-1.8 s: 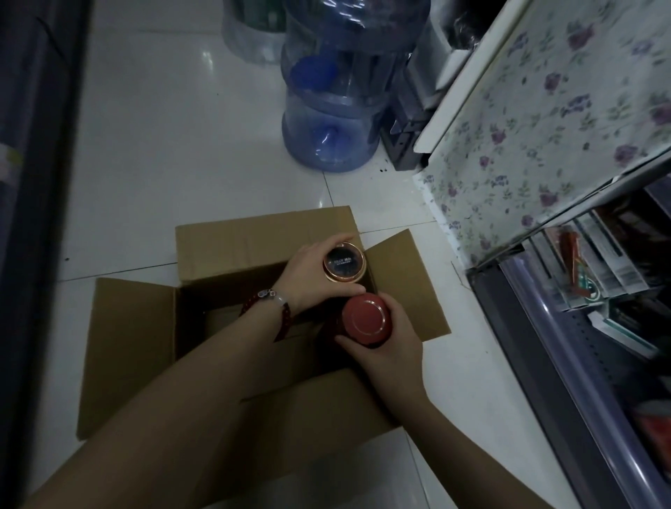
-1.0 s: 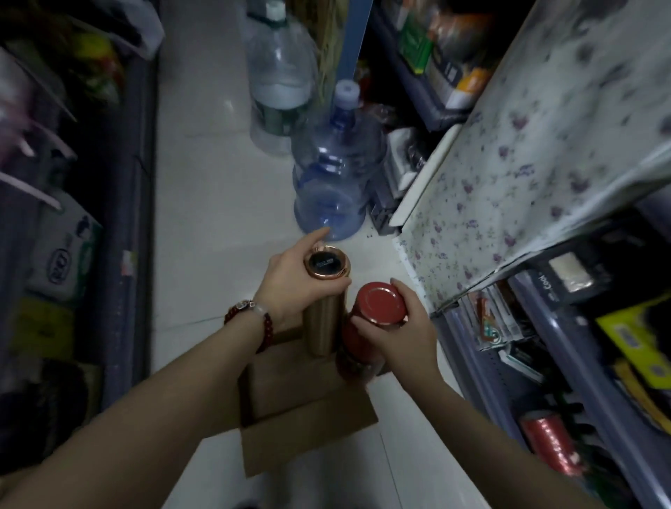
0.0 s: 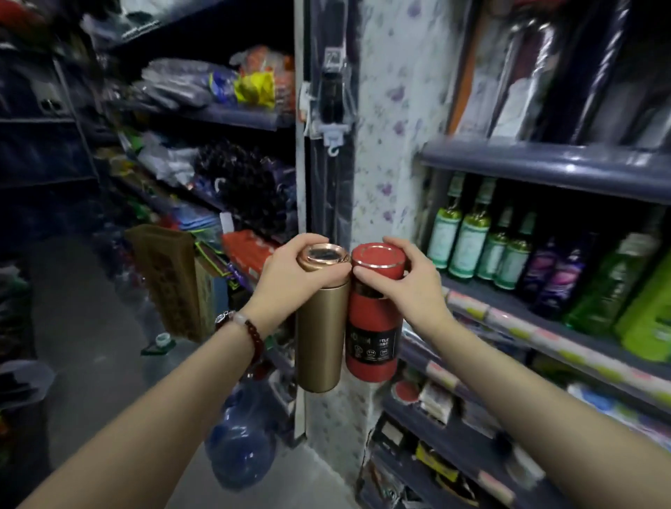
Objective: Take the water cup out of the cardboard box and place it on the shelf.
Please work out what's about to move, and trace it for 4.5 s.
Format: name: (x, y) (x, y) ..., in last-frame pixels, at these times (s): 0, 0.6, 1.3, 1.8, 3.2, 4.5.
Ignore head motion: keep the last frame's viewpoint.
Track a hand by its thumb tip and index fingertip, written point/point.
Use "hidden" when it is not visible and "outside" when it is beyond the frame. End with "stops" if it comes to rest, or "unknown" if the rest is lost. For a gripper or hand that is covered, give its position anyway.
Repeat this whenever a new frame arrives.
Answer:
gold thermos: (321, 319) (649, 244) outside outside outside outside
red thermos with black label: (374, 314) outside outside outside outside outside
left hand: (351, 269)/(334, 247) outside unknown
right hand: (354, 271)/(378, 238) outside unknown

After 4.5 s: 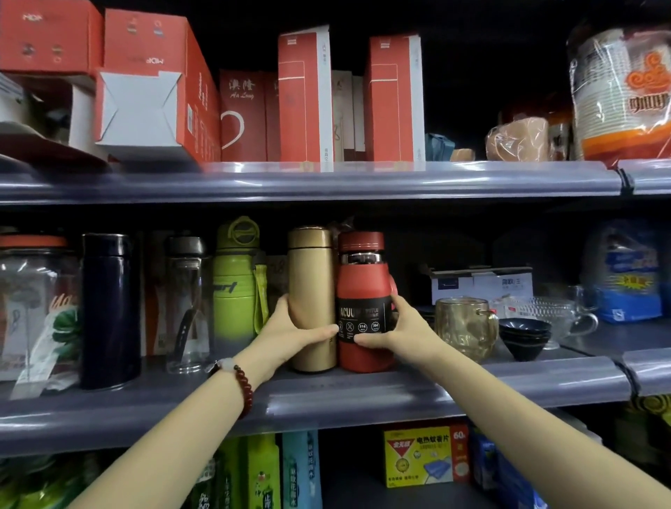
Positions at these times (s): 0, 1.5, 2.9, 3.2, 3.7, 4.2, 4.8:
green sports bottle: (239, 291) (239, 291) (223, 294) (236, 296) (233, 299) (230, 298) (243, 299)
clear glass bottle with silver lid: (188, 305) (188, 305) (184, 304) (195, 304) (179, 309) (174, 310) (181, 310)
left hand: (337, 332)/(302, 295) (328, 354)/(299, 301) (205, 346)/(167, 311) (217, 328)/(168, 293) (199, 338)/(168, 295) (180, 359)/(163, 296) (188, 360)/(173, 295)
right hand: (352, 342)/(367, 301) (355, 348)/(374, 311) (189, 337)/(244, 295) (203, 316)/(260, 301) (206, 333)/(249, 298) (188, 337)/(248, 299) (203, 351)/(254, 313)

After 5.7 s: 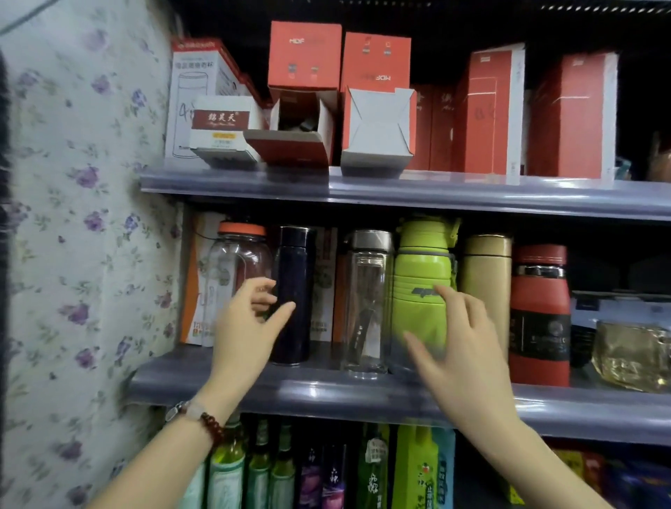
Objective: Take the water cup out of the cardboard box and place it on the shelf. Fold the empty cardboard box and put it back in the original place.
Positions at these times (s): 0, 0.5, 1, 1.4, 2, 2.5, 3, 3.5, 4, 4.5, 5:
clear leaf-print bottle with orange lid: (237, 278) (236, 292) (231, 292) (231, 292) (235, 292) (236, 292) (235, 292) (240, 292) (240, 292) hidden hidden
left hand: (295, 302)/(279, 281) (268, 311)/(205, 264) (248, 324)/(217, 272) (242, 331)/(209, 270) (237, 339)/(221, 282) (237, 343)/(221, 285) (239, 341)/(224, 288) (207, 343)/(197, 317) outside unknown
right hand: (401, 333)/(430, 280) (264, 305)/(319, 295) (262, 310)/(300, 292) (266, 320)/(296, 308) (269, 322)/(294, 312) (267, 335)/(298, 311) (267, 334)/(298, 311) (275, 341)/(285, 308) outside unknown

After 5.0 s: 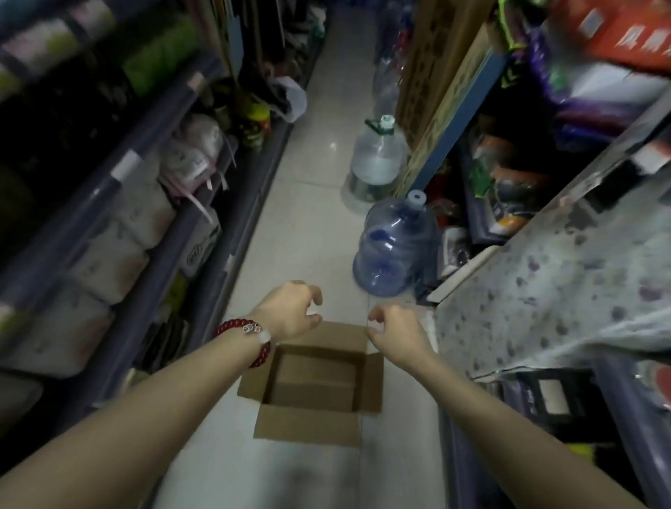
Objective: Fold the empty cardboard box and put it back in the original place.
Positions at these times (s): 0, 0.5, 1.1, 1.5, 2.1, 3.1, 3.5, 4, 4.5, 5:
brown cardboard box: (317, 380) (317, 380) (310, 390) (312, 389) (315, 390) (317, 386) (313, 396) (310, 399) (309, 388) (311, 382)
left hand: (322, 312)/(321, 296) (282, 366)/(279, 356) (269, 355)/(265, 343) (288, 352)/(283, 340) (314, 383)/(315, 365) (312, 384)/(315, 370) (295, 372)/(301, 363) (290, 370)/(294, 362) (291, 365)/(293, 365) (298, 380)/(290, 371)
right hand: (368, 326)/(369, 315) (331, 368)/(336, 362) (329, 364)/(335, 358) (357, 371)/(371, 353) (326, 377)/(329, 362) (340, 366)/(361, 340) (341, 390)/(346, 362) (343, 432)/(347, 406) (345, 376)/(350, 359) (342, 359)/(348, 349)

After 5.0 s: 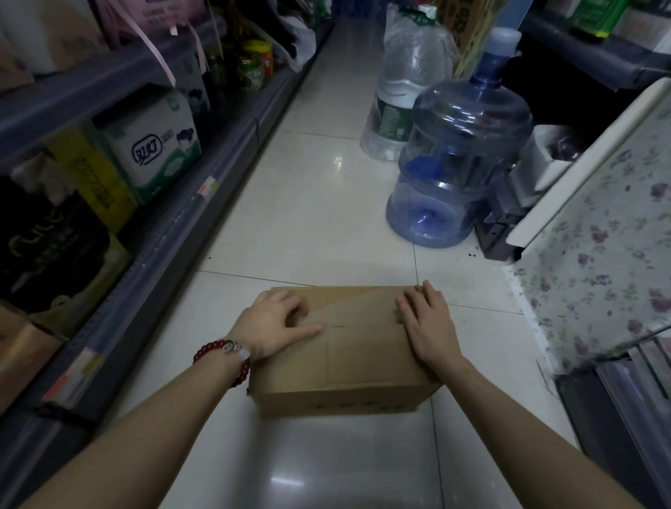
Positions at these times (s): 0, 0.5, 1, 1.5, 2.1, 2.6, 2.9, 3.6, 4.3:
brown cardboard box: (344, 346) (350, 345) (437, 176) hidden outside outside outside (325, 29) (324, 94)
left hand: (323, 325)/(304, 321) (315, 333)/(308, 304) (353, 167)/(338, 114) unknown
right hand: (401, 300)/(405, 290) (395, 319)/(415, 293) (526, 167)/(544, 128) unknown

